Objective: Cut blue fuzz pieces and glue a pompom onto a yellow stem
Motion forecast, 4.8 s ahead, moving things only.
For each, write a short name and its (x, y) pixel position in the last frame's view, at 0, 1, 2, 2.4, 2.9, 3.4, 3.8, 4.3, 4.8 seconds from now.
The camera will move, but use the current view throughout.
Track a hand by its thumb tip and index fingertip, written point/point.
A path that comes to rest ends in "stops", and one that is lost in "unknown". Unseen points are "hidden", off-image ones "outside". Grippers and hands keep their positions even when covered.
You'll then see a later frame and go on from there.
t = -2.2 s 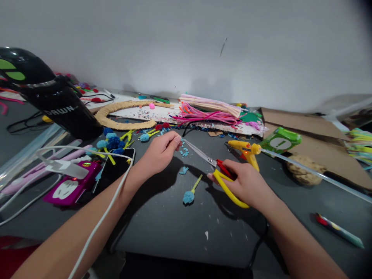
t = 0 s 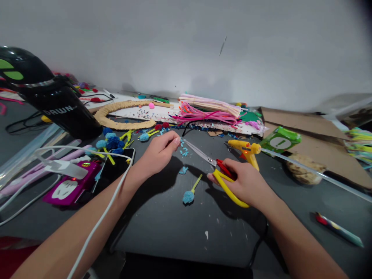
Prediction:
left hand: (180, 140)/(177, 149) (180, 140)/(177, 149) (181, 141)/(178, 149) (181, 142)/(179, 149) (181, 142)/(177, 149) (177, 143)/(173, 151) (178, 165)/(175, 170) (179, 150)/(175, 158) (177, 153)/(182, 154)

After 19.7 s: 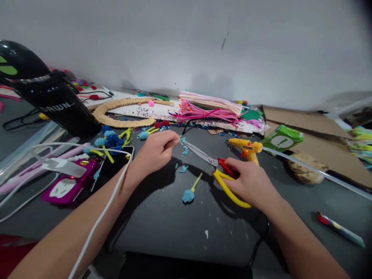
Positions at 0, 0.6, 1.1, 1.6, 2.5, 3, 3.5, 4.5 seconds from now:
left hand: (172, 143)/(175, 148) (171, 144)/(175, 149) (172, 143)/(174, 149) (172, 143)/(176, 148) (177, 141)/(175, 147) (178, 139)/(176, 147) stops

